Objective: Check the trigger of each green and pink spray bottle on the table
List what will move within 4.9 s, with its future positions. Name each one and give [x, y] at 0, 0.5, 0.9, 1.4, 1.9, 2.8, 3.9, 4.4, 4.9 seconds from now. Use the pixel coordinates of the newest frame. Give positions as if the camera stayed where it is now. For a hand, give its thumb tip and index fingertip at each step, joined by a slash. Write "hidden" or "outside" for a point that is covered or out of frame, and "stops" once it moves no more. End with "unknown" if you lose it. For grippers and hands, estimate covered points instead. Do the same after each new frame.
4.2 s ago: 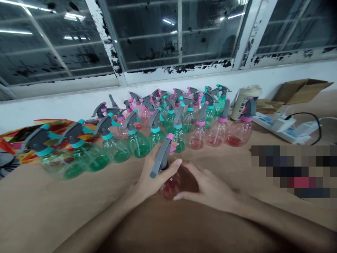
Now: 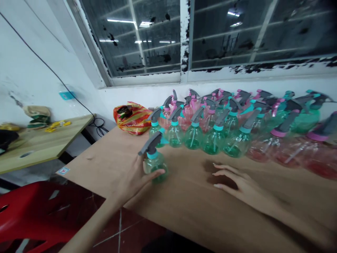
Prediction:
green spray bottle: [155, 162] [217, 169] [225, 167] [225, 163] [228, 160] stops
left hand: [161, 168]/[153, 154] [229, 184]/[209, 159] [236, 177]/[221, 138] [229, 156]/[239, 143] [234, 153]/[244, 139] [237, 152]/[244, 142] [238, 152]/[243, 144] unknown
right hand: [218, 185]/[214, 177] [241, 187]/[236, 176] [247, 189]/[241, 173] [243, 187]/[237, 173] [239, 183]/[232, 163] stops

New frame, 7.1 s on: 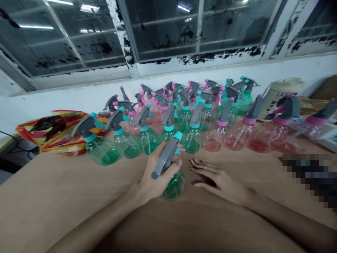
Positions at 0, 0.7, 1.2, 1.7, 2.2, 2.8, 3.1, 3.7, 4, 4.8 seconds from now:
green spray bottle: [172, 175] [172, 174] [172, 175] [172, 175] [172, 174] [172, 174] [172, 174] [170, 174] [134, 186] [67, 157]
left hand: [179, 160]/[181, 150] [180, 160]/[183, 142] [180, 160]/[182, 142] [180, 160]/[184, 143] [181, 159]/[182, 150] [180, 158]/[182, 143] [183, 161]/[180, 141] [177, 174]/[175, 159] [137, 187]/[138, 170] [62, 151]/[63, 151]

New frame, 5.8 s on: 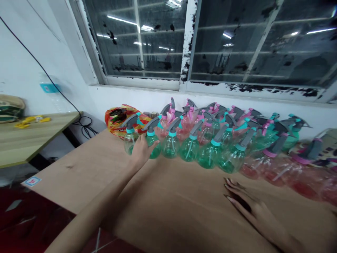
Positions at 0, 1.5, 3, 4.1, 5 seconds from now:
green spray bottle: [152, 140] [218, 184] stops
left hand: [157, 141]/[150, 135] [242, 180]/[238, 165] [228, 168]/[231, 164] [238, 167]/[232, 170] [236, 168]/[234, 162]

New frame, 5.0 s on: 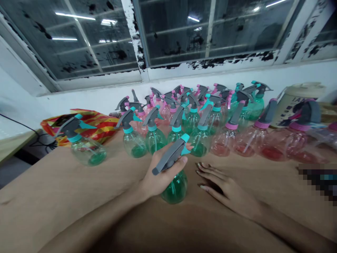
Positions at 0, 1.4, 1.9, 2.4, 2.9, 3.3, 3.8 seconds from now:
left hand: [187, 157]/[189, 150] [187, 158]/[189, 146] [188, 161]/[188, 156] [187, 159]/[189, 153] [189, 158]/[191, 149] [189, 157]/[190, 154] [190, 163]/[187, 147]

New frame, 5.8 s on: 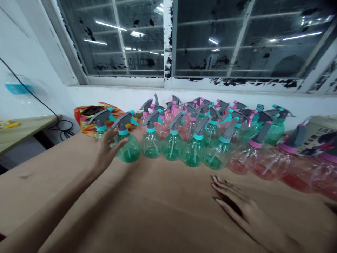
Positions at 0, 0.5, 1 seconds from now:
left hand: [127, 138]/[119, 130] [145, 140]/[141, 133] [156, 131]/[151, 126]

